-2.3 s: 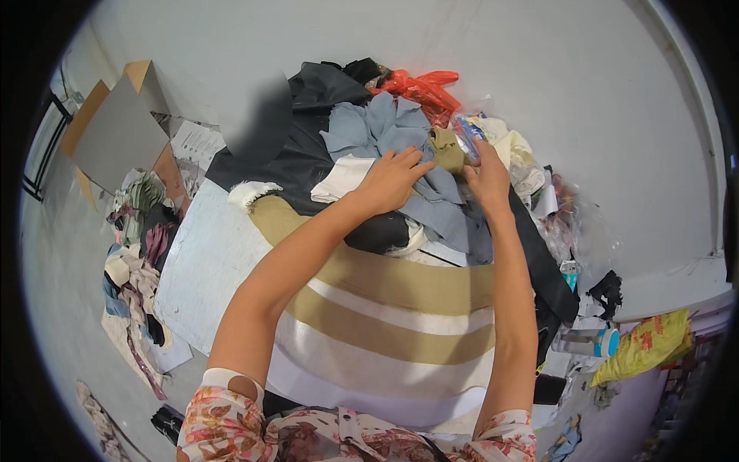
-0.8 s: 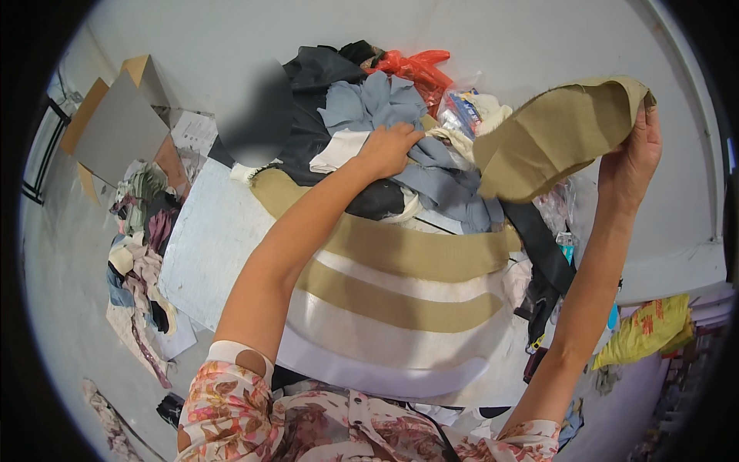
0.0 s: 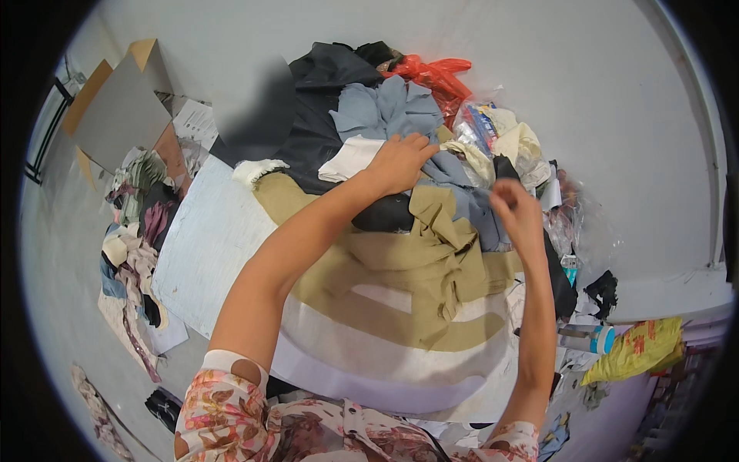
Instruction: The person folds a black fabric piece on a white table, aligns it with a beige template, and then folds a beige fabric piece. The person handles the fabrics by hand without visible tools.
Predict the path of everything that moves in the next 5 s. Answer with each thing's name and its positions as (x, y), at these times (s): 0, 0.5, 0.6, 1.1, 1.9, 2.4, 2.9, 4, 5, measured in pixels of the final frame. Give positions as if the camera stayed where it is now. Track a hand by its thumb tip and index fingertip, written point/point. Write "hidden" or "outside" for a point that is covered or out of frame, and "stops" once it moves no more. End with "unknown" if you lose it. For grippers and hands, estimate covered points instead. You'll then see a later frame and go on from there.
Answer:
narrow khaki fabric strip: (445, 135) (454, 135) (459, 132) (477, 118) (607, 144) (523, 283) (405, 273) stops
curved khaki collar piece: (387, 325) (387, 325) (387, 325) (387, 325) (387, 325) (387, 325) (387, 325) (377, 316) (361, 343)
left hand: (414, 170)/(435, 150) (414, 176)/(433, 156) (414, 174)/(434, 155) (420, 163)/(448, 144) (458, 142)/(461, 102) (466, 318)/(474, 294) (328, 251)/(332, 228) (300, 300)/(306, 290) (310, 348)/(322, 325)
right hand: (492, 201)/(496, 190) (460, 128)/(467, 129) (471, 124)/(477, 128) (492, 104)/(500, 107) (663, 114)/(658, 113) (630, 208)/(627, 198) (470, 294)/(483, 282) (453, 340)/(457, 329) (428, 382)/(437, 361)

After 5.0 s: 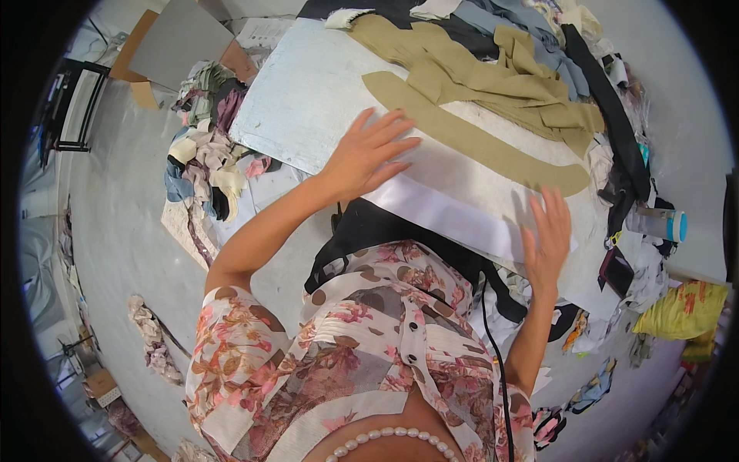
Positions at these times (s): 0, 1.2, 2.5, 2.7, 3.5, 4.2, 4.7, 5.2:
stack of curved white interfacing strips: (450, 218) (450, 218) (450, 218) (450, 218) (438, 219) (441, 220) (454, 222) (434, 207)
sheer white interfacing strip: hidden hidden hidden hidden (397, 160) (414, 160) (597, 280) (548, 227)
left hand: (401, 171)/(416, 143) (406, 84)/(401, 80) (361, 158)/(354, 132) (367, 161)/(358, 132) (390, 156)/(399, 148) (396, 152)/(391, 158) (363, 156)/(352, 158) (473, 245)/(485, 226)
right hand: (520, 227)/(530, 198) (492, 136)/(496, 118) (383, 172)/(387, 173) (386, 170)/(386, 170) (412, 163)/(420, 129) (426, 164)/(427, 148) (666, 323)/(667, 319) (549, 195)/(551, 176)

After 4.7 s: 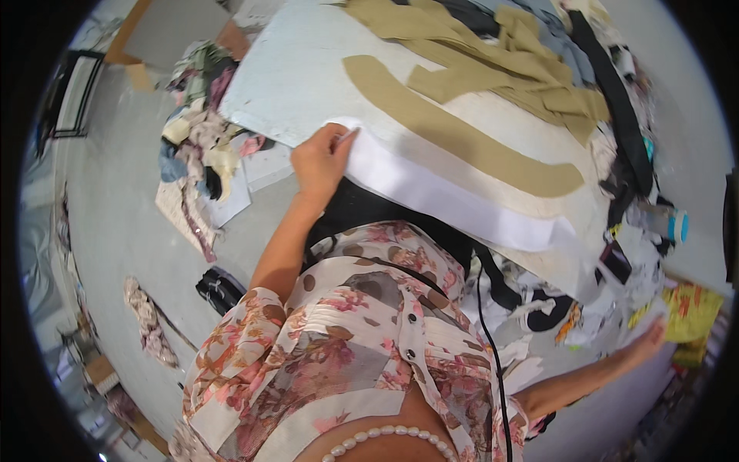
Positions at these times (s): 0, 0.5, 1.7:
stack of curved white interfacing strips: (448, 203) (426, 187) (426, 187)
sheer white interfacing strip: (595, 271) (547, 213) (425, 125)
left hand: (355, 133)/(343, 135) (467, 228)/(480, 209) (365, 66)/(350, 69)
right hand: (662, 322)/(663, 318) (550, 180)/(552, 160) (477, 157)/(480, 127)

